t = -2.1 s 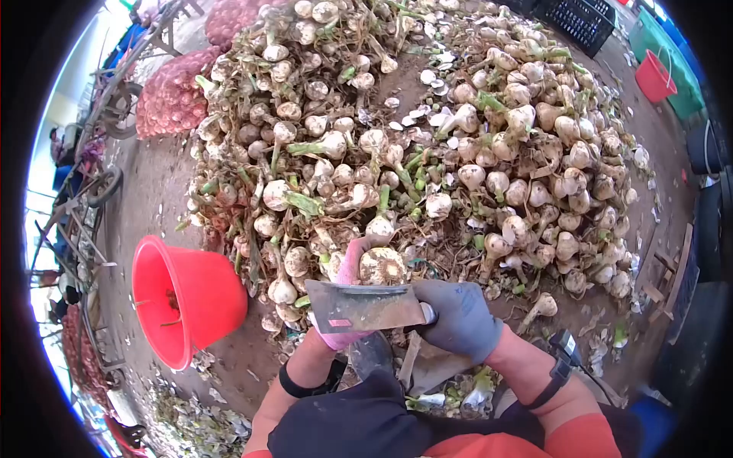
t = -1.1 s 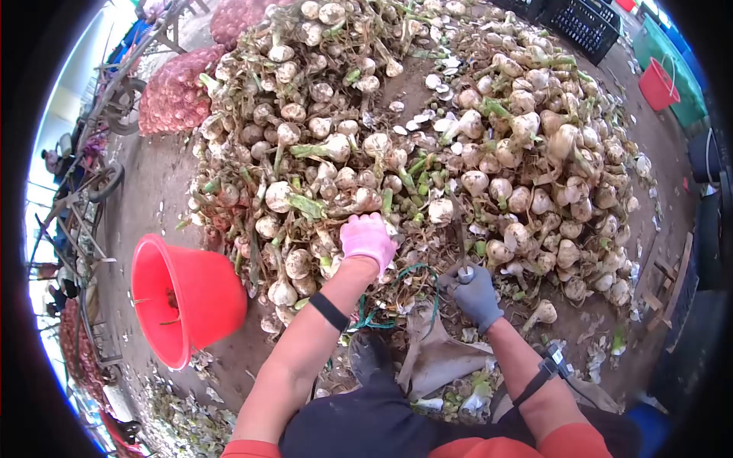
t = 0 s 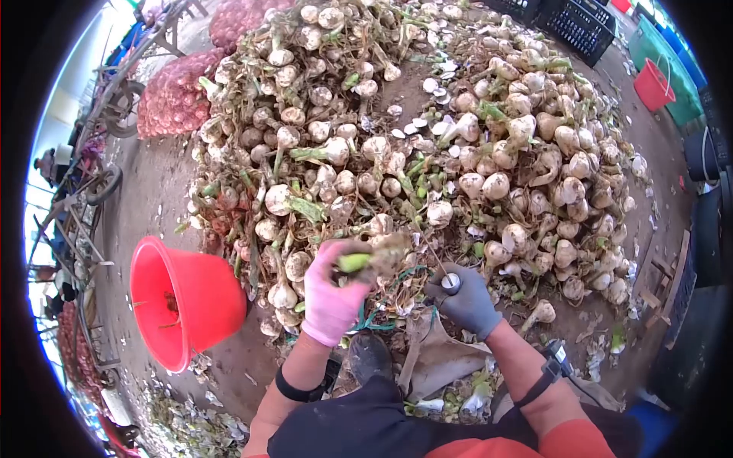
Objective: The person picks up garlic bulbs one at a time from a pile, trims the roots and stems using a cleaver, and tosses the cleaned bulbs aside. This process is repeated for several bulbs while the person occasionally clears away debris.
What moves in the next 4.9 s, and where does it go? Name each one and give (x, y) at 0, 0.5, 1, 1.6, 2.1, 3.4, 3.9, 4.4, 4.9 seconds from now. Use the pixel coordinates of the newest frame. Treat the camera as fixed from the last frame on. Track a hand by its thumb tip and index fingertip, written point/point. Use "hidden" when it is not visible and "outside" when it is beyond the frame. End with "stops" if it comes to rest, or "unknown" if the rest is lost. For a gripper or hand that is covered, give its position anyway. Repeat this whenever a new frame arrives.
steel cleaver: (435, 254) (374, 290) (411, 287) (455, 230) (379, 279) (394, 296) (463, 237) (453, 233) (370, 273)
garlic bulb: (387, 254) (380, 263) (405, 305) (554, 104) stops
garlic bulb: (381, 226) (381, 226) (381, 226) (390, 239) (395, 246) (339, 245) (367, 236) (545, 148) hidden
garlic bulb: (278, 199) (278, 199) (278, 199) (278, 199) (278, 199) (278, 199) (278, 199) (285, 202) (379, 248)
left hand: (368, 271)/(366, 252) (394, 299)/(396, 253) (427, 323)/(413, 292) (375, 244)/(381, 209) (416, 285)/(394, 234) (361, 243)/(365, 240) (380, 240)/(384, 230) (300, 221)/(269, 195) (390, 285)/(371, 223)
right hand: (428, 291)/(432, 280) (426, 314)/(426, 294) (432, 295)/(432, 286) (444, 283)/(447, 281) (431, 304)/(426, 285) (420, 305)/(423, 292) (451, 275)/(454, 271) (434, 277)/(441, 275) (420, 303)/(410, 280)

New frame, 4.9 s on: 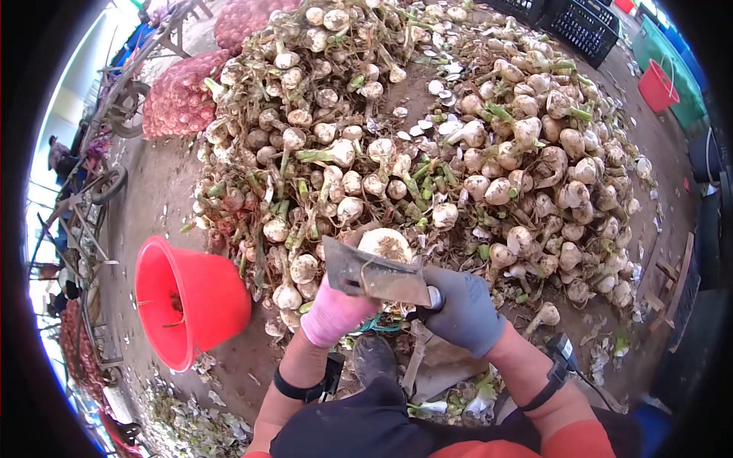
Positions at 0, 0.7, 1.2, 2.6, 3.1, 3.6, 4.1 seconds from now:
steel cleaver: (376, 275) (403, 303) (429, 271) (453, 229) (396, 264) (371, 311) (467, 230)
garlic bulb: (385, 250) (396, 286) (367, 249) (554, 229) stops
garlic bulb: hidden (355, 245) hidden (348, 248) (377, 278) (390, 273) (412, 323)
left hand: (395, 286)/(377, 225) (395, 296)/(399, 275) (397, 263)/(364, 217) (385, 282)/(373, 246) (389, 301)/(383, 247) (411, 311)/(382, 244) (415, 335)/(414, 287)
right hand: (425, 305)/(415, 282) (438, 286)/(445, 277) (437, 298)/(440, 284) (437, 285)/(445, 284) (428, 294)/(432, 280) (418, 325)/(424, 308) (461, 271)/(464, 260)

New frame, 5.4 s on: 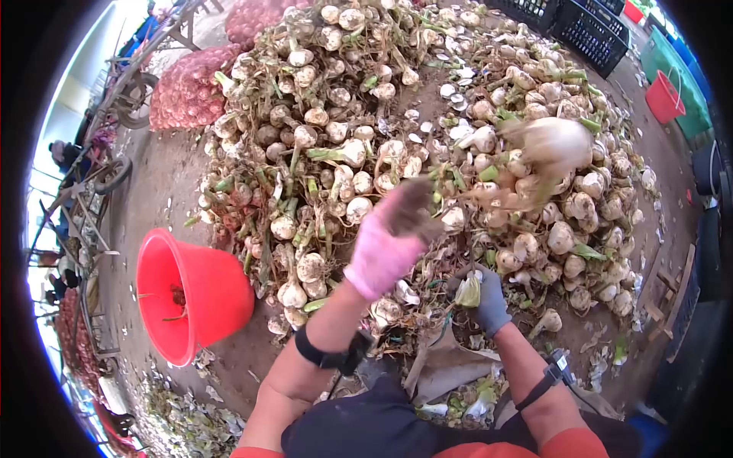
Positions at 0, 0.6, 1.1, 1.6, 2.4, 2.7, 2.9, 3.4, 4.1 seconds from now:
steel cleaver: (472, 243) (438, 239) (385, 308) (460, 239) (478, 244) (465, 236) (465, 243) (401, 270) (391, 318)
garlic bulb: (359, 211) (383, 249) (403, 271) (409, 286) (361, 247) (562, 101) (562, 101) hidden hidden
garlic bulb: hidden hidden hidden hidden hidden hidden (387, 261) (377, 280) (407, 285)
left hand: (438, 224)/(419, 184) (406, 264)/(384, 230) (422, 300)/(402, 251) (436, 319)/(415, 261) (387, 246)/(397, 233) (397, 244)/(387, 197) (390, 275)/(375, 254) (393, 292)/(401, 269) (425, 315)/(411, 272)
right hand: (456, 279)/(460, 276) (440, 291)/(446, 283) (431, 315)/(436, 305) (468, 276)/(473, 268) (465, 286)/(466, 282) (449, 288)/(454, 285) (450, 288)/(454, 287) (432, 303)/(434, 287) (424, 316)/(435, 306)

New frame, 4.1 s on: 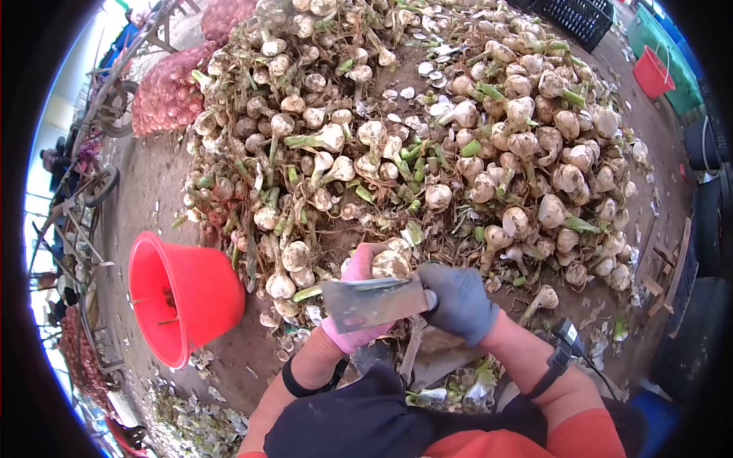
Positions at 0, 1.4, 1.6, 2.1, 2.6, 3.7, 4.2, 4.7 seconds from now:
steel cleaver: (376, 302) (387, 272) (413, 256) (443, 220) (427, 227) (380, 319) (440, 222) (398, 270)
garlic bulb: (391, 267) (349, 239) (360, 244) (575, 55) hidden hidden hidden hidden
garlic bulb: hidden hidden hidden (394, 253) (358, 239) (392, 273) (385, 255) hidden
left hand: (410, 297)/(393, 253) (366, 256)/(371, 235) (371, 258)/(382, 241) (395, 234)/(375, 194) (384, 262)/(360, 223) (417, 300)/(391, 253) (410, 283)/(377, 217) (357, 260)/(381, 245)
right hand: (410, 299)/(420, 287) (415, 296)/(417, 277) (430, 275)/(436, 268) (432, 269)/(440, 267) (427, 275)/(434, 270) (410, 303)/(423, 289) (441, 263)/(446, 253) (421, 282)/(425, 271)

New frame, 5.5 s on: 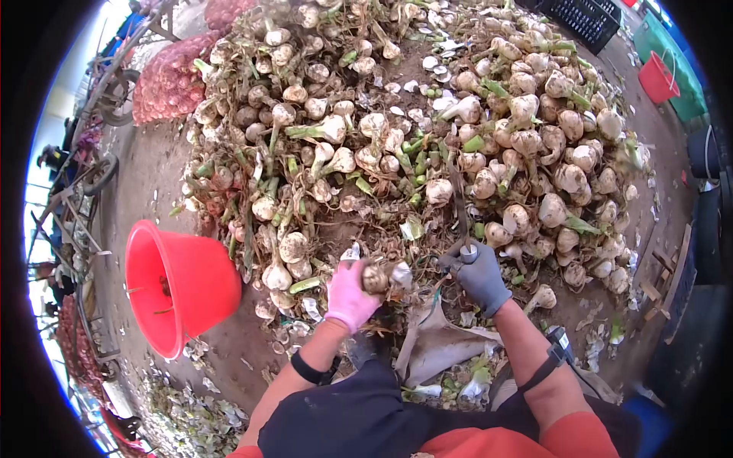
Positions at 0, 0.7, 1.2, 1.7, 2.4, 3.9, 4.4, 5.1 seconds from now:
steel cleaver: (460, 206) (360, 289) (456, 217) (385, 266) (439, 219) (363, 316) (433, 229) (419, 238)
garlic bulb: (376, 278) (377, 253) (394, 290) (342, 241) (586, 111) hidden hidden hidden
garlic bulb: hidden hidden hidden hidden hidden (385, 274) (387, 280) (350, 245)
left hand: (380, 296)/(368, 259) (405, 290)/(378, 229) (409, 305)/(405, 264) (358, 251)/(356, 233) (375, 240)/(362, 192) (363, 257)/(388, 257) (413, 304)/(399, 260) (366, 256)/(371, 244)
right hand: (442, 262)/(448, 259) (414, 301)/(419, 289) (456, 251)/(463, 241) (411, 287)/(420, 276) (431, 270)/(435, 268) (412, 314)/(413, 299) (447, 261)/(452, 251) (433, 274)/(438, 266)

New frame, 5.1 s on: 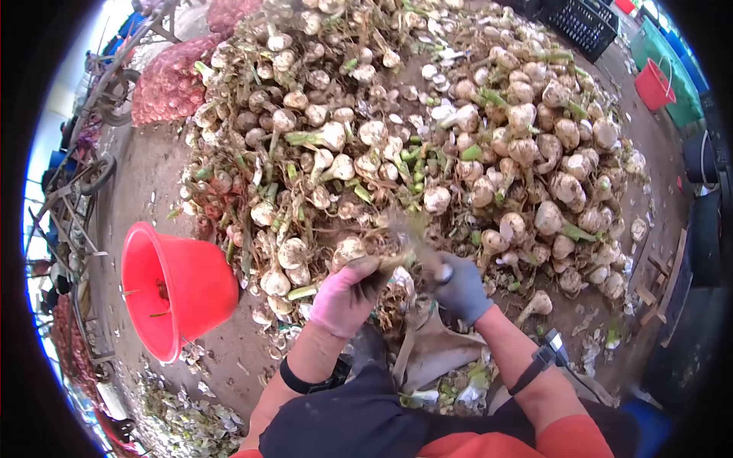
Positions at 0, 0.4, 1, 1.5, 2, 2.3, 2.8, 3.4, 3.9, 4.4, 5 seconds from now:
steel cleaver: (417, 245) (442, 222) (424, 233) (398, 242) (418, 242) (417, 259) (366, 307) (446, 236) (449, 223) (376, 270) (428, 240)
garlic bulb: (349, 252) (508, 129) hidden hidden hidden hidden hidden hidden hidden hidden hidden
garlic bulb: (292, 253) (292, 253) (347, 260) (358, 263) (369, 266) (368, 251) (382, 268) (387, 285) (568, 140) hidden hidden
garlic bulb: hidden hidden hidden (298, 274) (298, 274) (298, 274) (298, 274) (298, 274) hidden hidden (379, 246)
left hand: (365, 262)/(371, 251) (360, 242)/(329, 194) (327, 263)/(346, 222) (376, 288)/(395, 263) (389, 291)/(365, 229) (391, 281)/(361, 225) (399, 300)/(374, 242) (410, 318)/(400, 264) (323, 268)/(300, 247) (375, 287)/(373, 258) (363, 261)/(360, 246)
right hand: (431, 281)/(435, 273) (430, 275)/(435, 273) (416, 279)/(424, 272) (411, 290)/(416, 277) (414, 294)/(418, 289) (417, 303)/(417, 299) (413, 315)/(416, 301) (454, 277)/(453, 266) (430, 279)/(435, 276) (410, 298)/(413, 287) (421, 284)/(429, 281)

